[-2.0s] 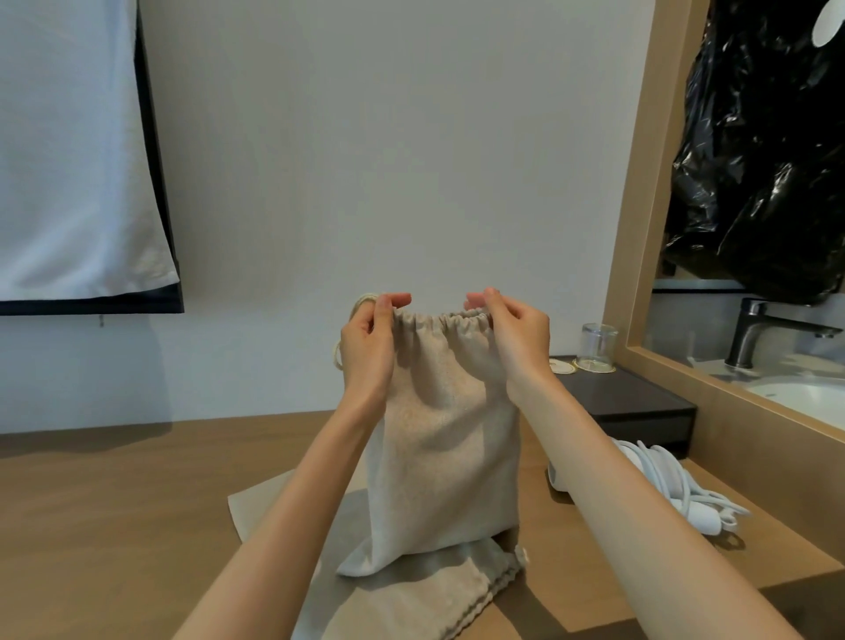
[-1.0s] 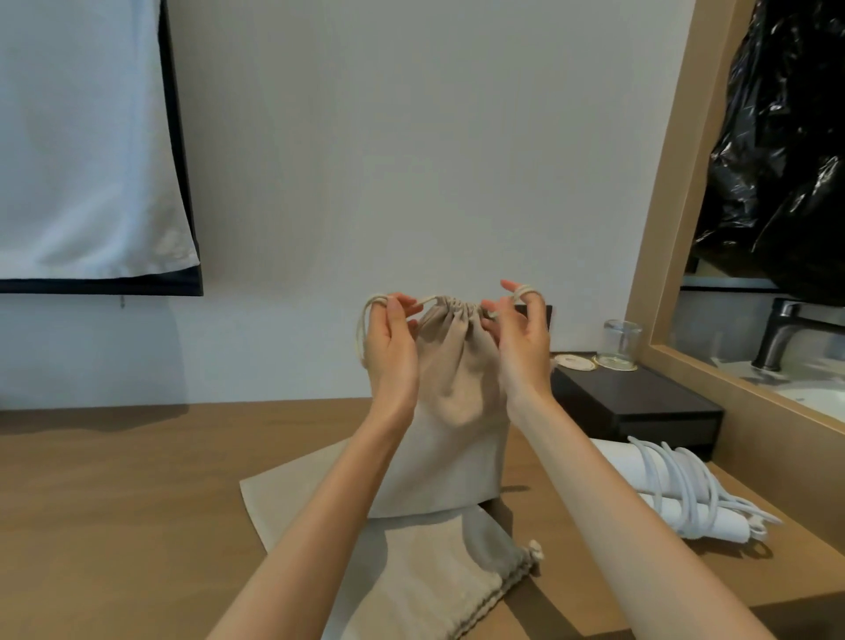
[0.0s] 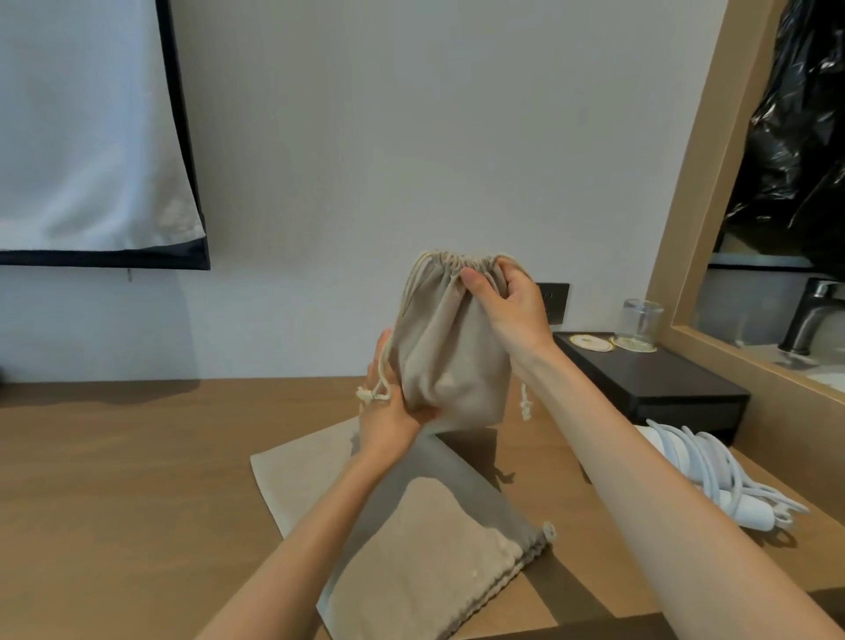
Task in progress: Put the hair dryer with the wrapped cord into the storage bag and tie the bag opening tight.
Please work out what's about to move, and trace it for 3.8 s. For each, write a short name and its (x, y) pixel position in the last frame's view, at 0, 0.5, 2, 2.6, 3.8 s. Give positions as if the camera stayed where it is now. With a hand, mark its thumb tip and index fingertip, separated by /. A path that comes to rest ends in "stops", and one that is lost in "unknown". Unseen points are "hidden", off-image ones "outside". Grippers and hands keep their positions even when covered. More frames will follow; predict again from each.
beige drawstring bag: (446, 354) (450, 391) (446, 420) (442, 421) (446, 416)
left hand: (447, 406)/(385, 333) (458, 424)/(412, 388) (435, 416)/(439, 386) (421, 424)/(435, 392) (422, 399)/(436, 412)
right hand: (464, 269)/(465, 271) (477, 356)/(484, 339) (469, 403)/(467, 414) (466, 414)/(445, 396) (514, 417)/(503, 414)

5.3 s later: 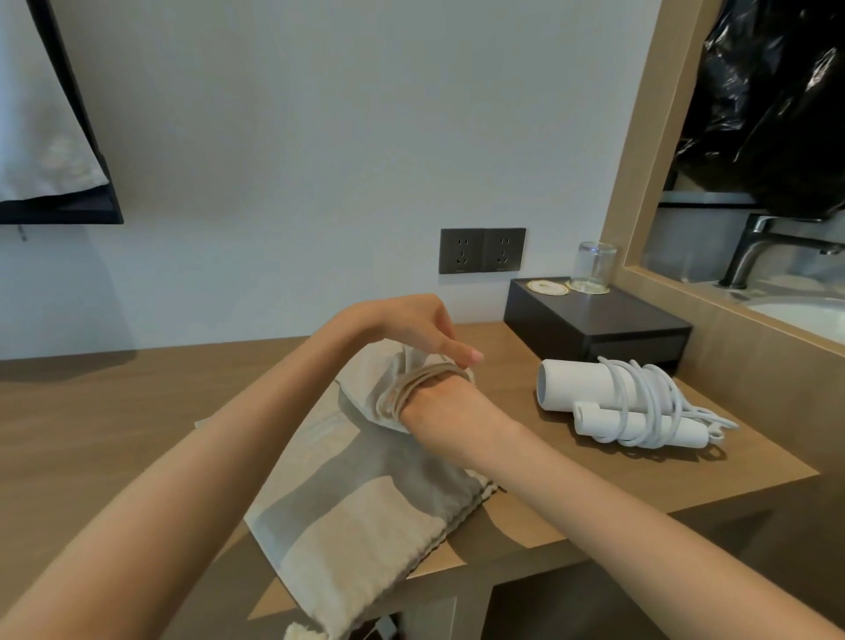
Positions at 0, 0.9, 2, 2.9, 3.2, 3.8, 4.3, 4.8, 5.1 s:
beige drawstring bag: (385, 369) (382, 373) (394, 371) (409, 382) (412, 383) (417, 372) (414, 378) (404, 391) (404, 396)
left hand: (484, 355)/(462, 367) (472, 373)/(444, 385) (386, 222)/(397, 236) (442, 353)/(431, 326) (430, 329)/(424, 354) (430, 339)/(443, 327) (412, 329)/(420, 339) (472, 363)/(495, 358) (472, 372)/(476, 371)
right hand: (416, 406)/(386, 381) (404, 414)/(384, 403) (473, 339)/(456, 339) (454, 333)/(435, 347) (460, 329)/(443, 342) (472, 360)/(467, 350) (483, 353)/(480, 345) (483, 375)/(489, 368) (485, 372)/(490, 367)

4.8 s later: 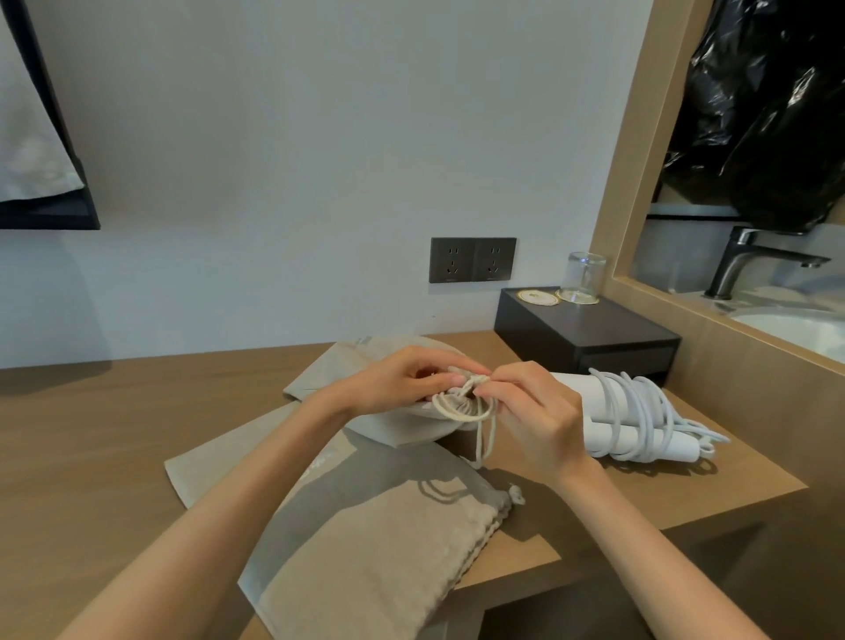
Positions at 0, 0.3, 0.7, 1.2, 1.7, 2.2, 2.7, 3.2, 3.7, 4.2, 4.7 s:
beige drawstring bag: (393, 406) (394, 411) (411, 392) (411, 400) (413, 402) (409, 402) (412, 405) (380, 378) (406, 394) (401, 406) (398, 413)
left hand: (464, 377)/(487, 372) (463, 387)/(468, 386) (427, 345)/(422, 342) (431, 360)/(427, 364) (437, 358)/(437, 358) (440, 354)/(444, 363) (449, 343)/(467, 359) (446, 342)/(442, 369) (422, 347)/(428, 367) (445, 328)/(457, 344) (436, 386)/(455, 373)
right hand: (475, 389)/(481, 382) (477, 386)/(482, 381) (525, 373)/(507, 380) (524, 349)/(514, 359) (533, 354)/(501, 344) (561, 382)/(507, 380) (513, 372)/(479, 366) (522, 369)/(511, 397) (505, 347)/(479, 345) (433, 373)/(419, 394) (452, 390)/(450, 414)

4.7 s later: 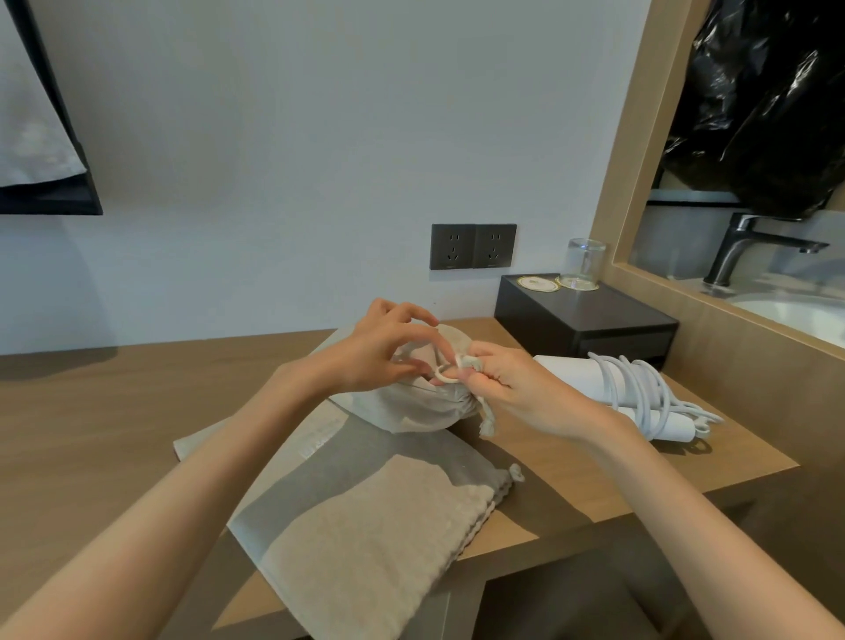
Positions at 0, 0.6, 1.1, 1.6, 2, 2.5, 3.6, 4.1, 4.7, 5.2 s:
beige drawstring bag: (401, 393) (405, 380) (383, 354) (395, 366) (386, 356) (400, 366) (392, 361) (387, 368) stops
left hand: (438, 368)/(457, 354) (416, 328)/(415, 329) (470, 370)/(453, 330) (443, 361)/(437, 361) (427, 364)/(423, 375) (430, 361)/(437, 370) (456, 334)/(469, 339) (443, 348)/(458, 358) (468, 364)/(482, 361) (463, 365)/(465, 367)
right hand: (454, 370)/(451, 395) (478, 354)/(449, 383) (478, 339)/(455, 370) (486, 341)/(459, 361) (481, 341)/(462, 352) (484, 341)/(467, 350) (486, 350)/(490, 348) (484, 343)/(484, 339) (480, 363)/(490, 352) (480, 366)/(486, 357)

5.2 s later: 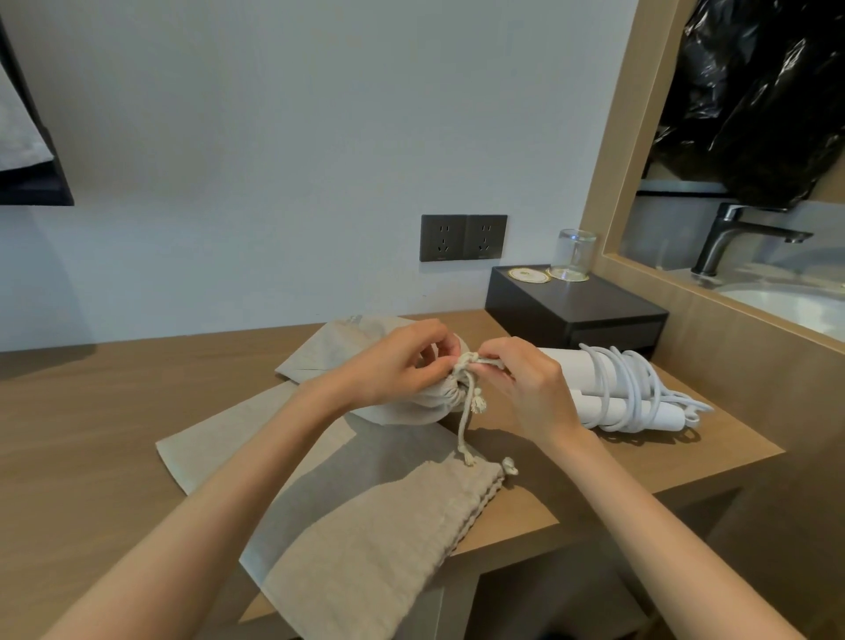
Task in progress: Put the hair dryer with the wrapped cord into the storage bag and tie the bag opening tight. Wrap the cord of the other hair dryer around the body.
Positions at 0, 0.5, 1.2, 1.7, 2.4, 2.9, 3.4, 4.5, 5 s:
beige drawstring bag: (376, 359) (382, 363) (380, 360) (392, 365) (380, 374) (373, 370) (440, 346) (454, 324) (482, 337)
beige drawstring bag: (337, 486) (337, 486) (337, 486) (337, 486) (337, 486) (337, 486) (337, 486) (361, 427) (356, 430)
left hand: (455, 358)/(457, 361) (429, 349)/(426, 356) (435, 331)/(440, 340) (418, 352)/(421, 362) (373, 364)/(386, 329) (361, 405)/(350, 346) (426, 367)/(423, 313) (359, 384)/(363, 364) (381, 374)/(387, 357)
right hand: (473, 359)/(478, 350) (491, 357)/(491, 367) (488, 346)/(505, 372) (495, 366)/(516, 380) (405, 339)/(398, 321) (411, 375)/(400, 343) (466, 343)/(459, 316) (434, 352)/(433, 320) (472, 331)/(468, 297)

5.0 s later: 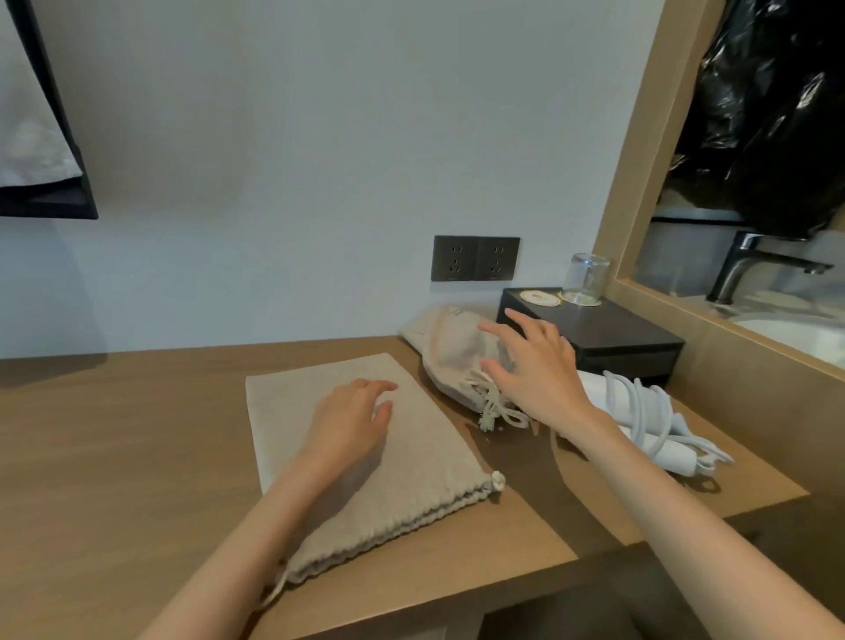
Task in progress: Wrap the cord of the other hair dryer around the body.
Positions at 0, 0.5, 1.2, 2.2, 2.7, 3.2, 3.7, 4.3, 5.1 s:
beige drawstring bag: (363, 455) (368, 447) (376, 459) (396, 487) (381, 500) (405, 498) (425, 484) (385, 450) (353, 454)
white hair dryer with wrapped cord: (634, 420) (609, 414) (614, 429) (614, 447) (544, 507) (495, 491) (491, 487) (477, 467) (435, 468)
left hand: (390, 395)/(396, 378) (493, 495)/(500, 438) (471, 461)/(464, 420) (469, 414)/(469, 412) (467, 381)/(466, 383) (486, 369)/(486, 377) (500, 360)/(511, 370) (443, 462)/(434, 467) (376, 473)/(375, 489)
right hand: (483, 355)/(480, 320) (590, 460)/(597, 372) (596, 475)/(607, 395) (607, 520)/(634, 417) (551, 579)/(537, 465) (498, 546)/(467, 443) (497, 537)/(478, 421) (455, 515)/(480, 405) (486, 407)/(471, 391)

